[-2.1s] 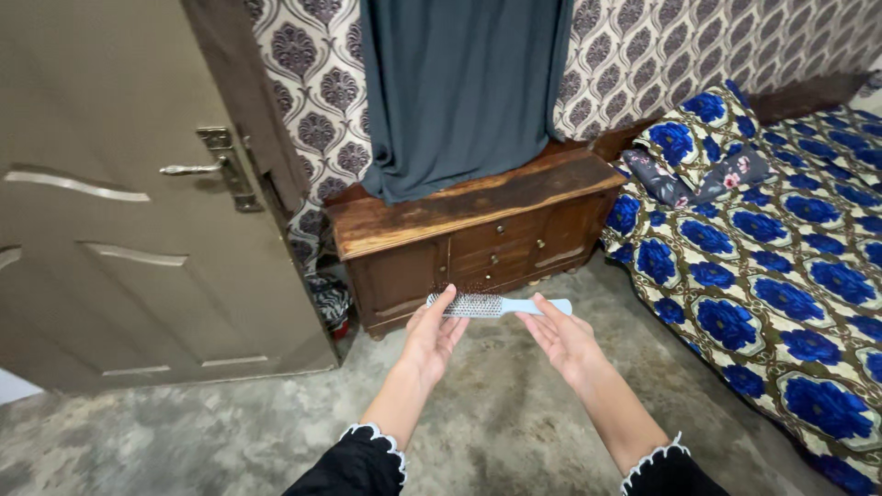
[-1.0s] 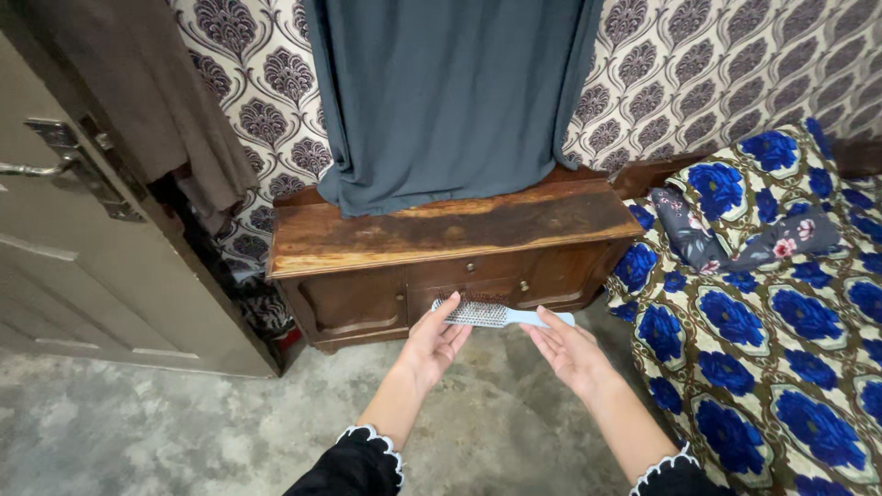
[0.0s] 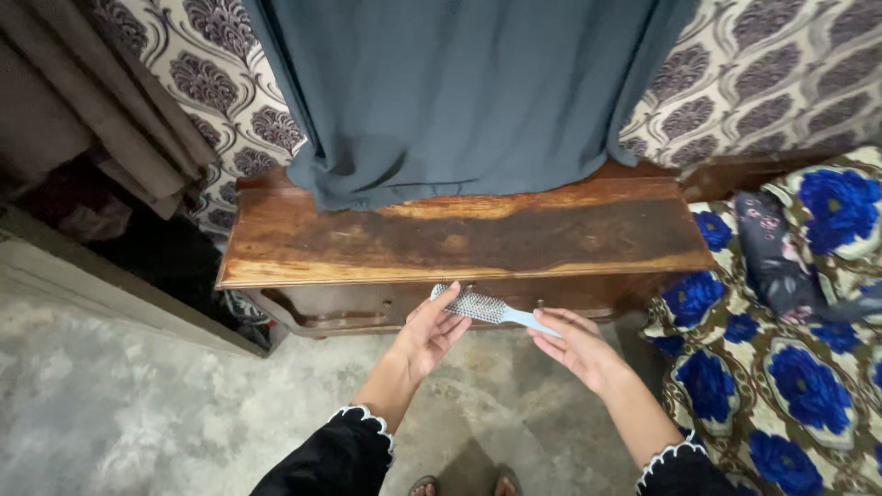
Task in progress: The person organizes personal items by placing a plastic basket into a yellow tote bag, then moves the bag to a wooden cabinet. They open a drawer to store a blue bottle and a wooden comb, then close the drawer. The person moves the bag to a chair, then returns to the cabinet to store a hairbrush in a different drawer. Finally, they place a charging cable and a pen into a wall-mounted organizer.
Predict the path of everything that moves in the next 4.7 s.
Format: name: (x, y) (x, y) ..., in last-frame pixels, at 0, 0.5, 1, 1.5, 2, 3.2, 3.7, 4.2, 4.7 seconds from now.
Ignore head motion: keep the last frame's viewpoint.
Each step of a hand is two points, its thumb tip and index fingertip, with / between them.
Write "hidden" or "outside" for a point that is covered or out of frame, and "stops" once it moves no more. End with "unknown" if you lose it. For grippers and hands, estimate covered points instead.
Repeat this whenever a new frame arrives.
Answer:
light blue hairbrush: (496, 311) (489, 291) (465, 313) (451, 319) (446, 317) (452, 348) (466, 336) (485, 324) (488, 315)
left hand: (454, 290)/(455, 294) (457, 279)/(451, 286) (446, 308)/(441, 310) (437, 315)/(432, 315) (433, 318)/(426, 318) (437, 343)/(433, 342) (458, 314)/(459, 316) (467, 324)/(467, 336) (461, 323)/(459, 320)
right hand: (543, 316)/(540, 312) (513, 305)/(514, 295) (485, 320)/(482, 305) (467, 324)/(458, 300) (464, 320)/(458, 304) (473, 356)/(465, 338) (467, 325)/(463, 316) (500, 298)/(503, 295) (510, 296)/(520, 302)

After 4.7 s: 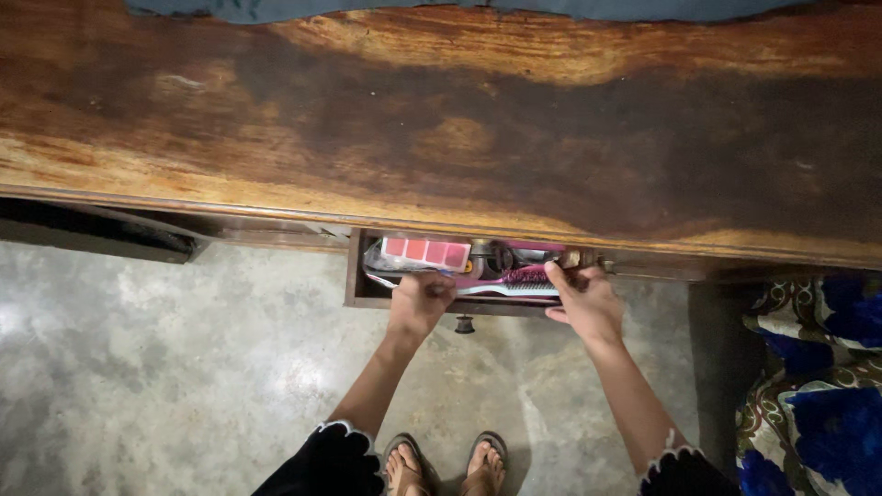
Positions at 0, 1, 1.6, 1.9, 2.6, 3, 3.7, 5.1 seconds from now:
wooden drawer with knob: (471, 273) (471, 273) (469, 275) (473, 271) (466, 253) (462, 257) (462, 257) hidden
left hand: (451, 291)/(449, 284) (443, 314)/(432, 283) (420, 308)/(421, 308) (423, 311)/(428, 307) (433, 267)/(419, 243) (418, 263)/(407, 247) (374, 271)/(349, 231) unknown
right hand: (552, 265)/(568, 274) (515, 315)/(520, 335) (524, 305)/(515, 304) (527, 302)/(519, 297) (518, 272)/(511, 239) (515, 274)/(516, 264) (480, 291)/(478, 282) unknown

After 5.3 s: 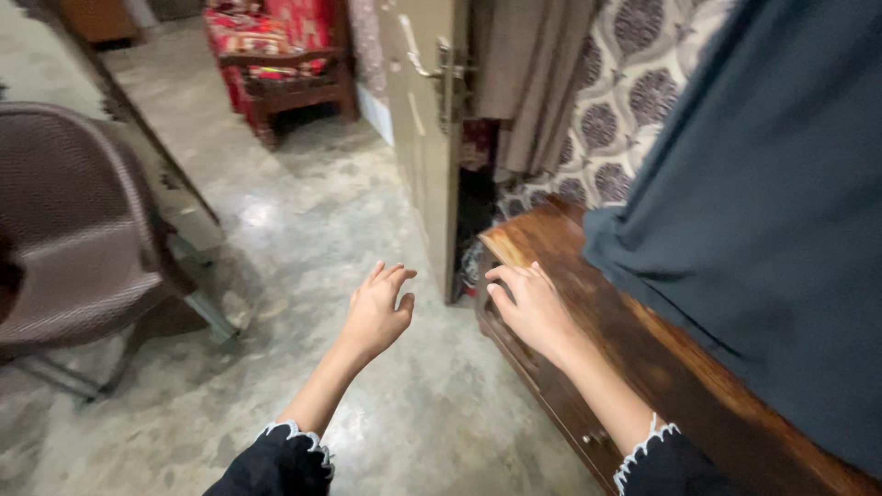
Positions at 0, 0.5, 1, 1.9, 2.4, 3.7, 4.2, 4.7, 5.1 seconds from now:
left hand: (409, 296)/(412, 272) (233, 310)/(235, 288) outside outside outside outside outside outside outside
right hand: (494, 287)/(493, 278) (332, 285)/(336, 273) (100, 323)/(107, 308) outside outside outside outside outside outside

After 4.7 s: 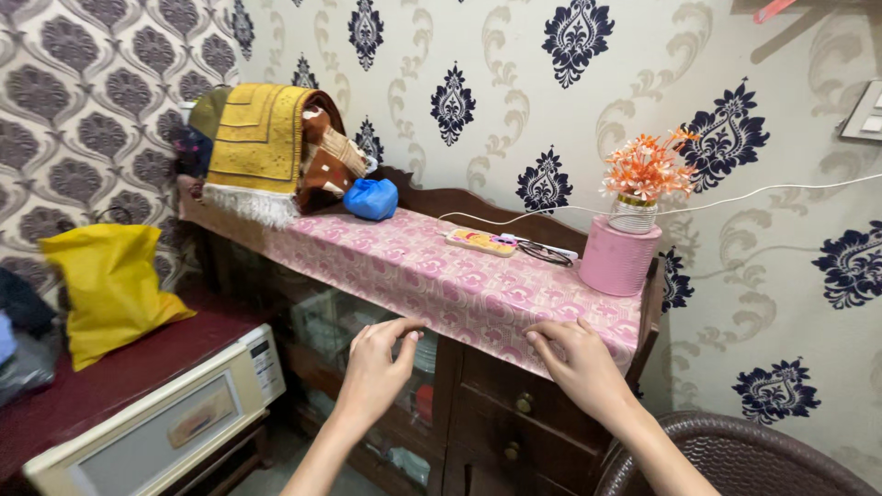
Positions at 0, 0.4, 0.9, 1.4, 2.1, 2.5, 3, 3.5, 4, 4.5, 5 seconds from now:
dark-framed eyeglasses: (543, 252) (543, 252) (543, 252) (543, 252) (533, 256) (525, 250) (532, 266) (562, 274) (659, 274) (841, 266) outside
left hand: (415, 335)/(418, 325) (423, 271)/(428, 264) (448, 260)/(457, 254) (485, 263)/(486, 253) (487, 250)/(487, 241) (506, 244)/(504, 241) (521, 248)/(525, 251) (548, 254)/(554, 254) (645, 250)/(648, 241) (843, 241)/(845, 230) outside
right hand: (530, 340)/(531, 335) (506, 283)/(508, 284) (517, 268)/(518, 262) (535, 260)/(539, 243) (540, 252)/(539, 245) (525, 242)/(528, 237) (526, 250)/(532, 247) (559, 266)/(569, 253) (665, 268)/(676, 249) (867, 260)/(876, 236) outside

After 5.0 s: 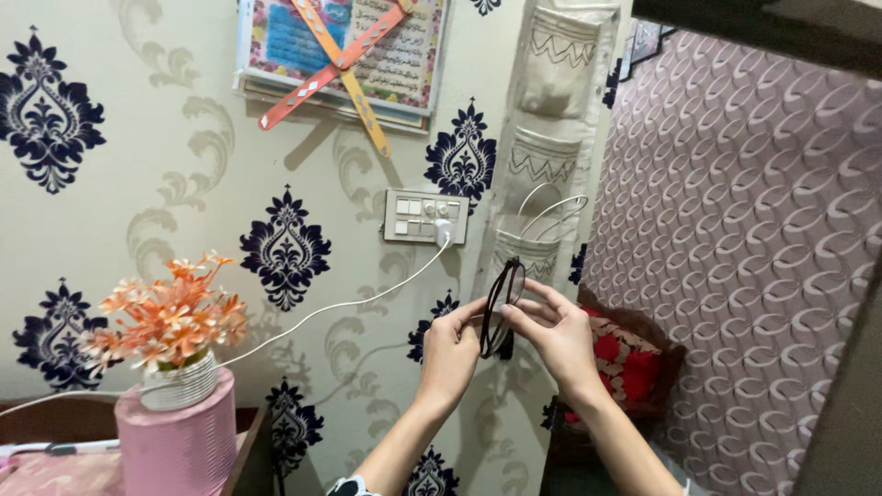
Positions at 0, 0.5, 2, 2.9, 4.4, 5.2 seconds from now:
dark-framed eyeglasses: (500, 307) (555, 220) (543, 214) (543, 219) (543, 227) (543, 227)
left hand: (471, 320)/(483, 300) (519, 261)/(535, 231) (524, 248)/(535, 217) (519, 254)/(526, 221) (406, 343)/(420, 312) (26, 471)/(67, 443)
right hand: (509, 312)/(522, 280) (557, 223)/(575, 204) (541, 227)/(579, 197) (529, 233)/(588, 192) (453, 318)/(461, 288) (112, 449)/(125, 436)

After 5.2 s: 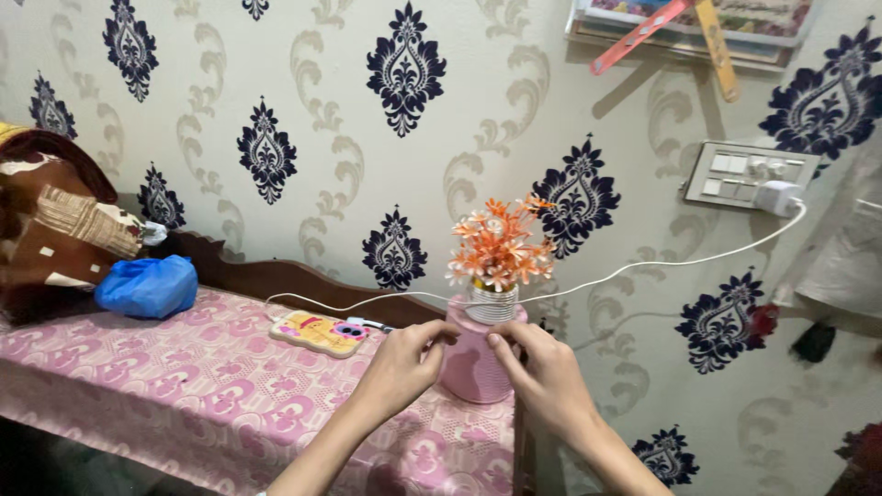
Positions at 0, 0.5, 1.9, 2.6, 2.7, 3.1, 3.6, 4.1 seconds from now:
white and grey toothbrush: (382, 328) (382, 328) (389, 330) (408, 372) (412, 379) (438, 381) (567, 378) (802, 339)
left hand: (440, 345)/(456, 332) (355, 342)/(368, 331) (351, 330)/(359, 319) (391, 354)/(395, 360) (397, 361)/(399, 367) (429, 357)/(432, 362) (568, 353)/(567, 356) (814, 320)/(808, 318)
right hand: (497, 346)/(496, 338) (395, 337)/(396, 330) (392, 336)/(398, 332) (406, 370)/(407, 367) (410, 377)/(410, 372) (432, 372)/(435, 372) (574, 369)/(566, 365) (838, 334)/(812, 328)

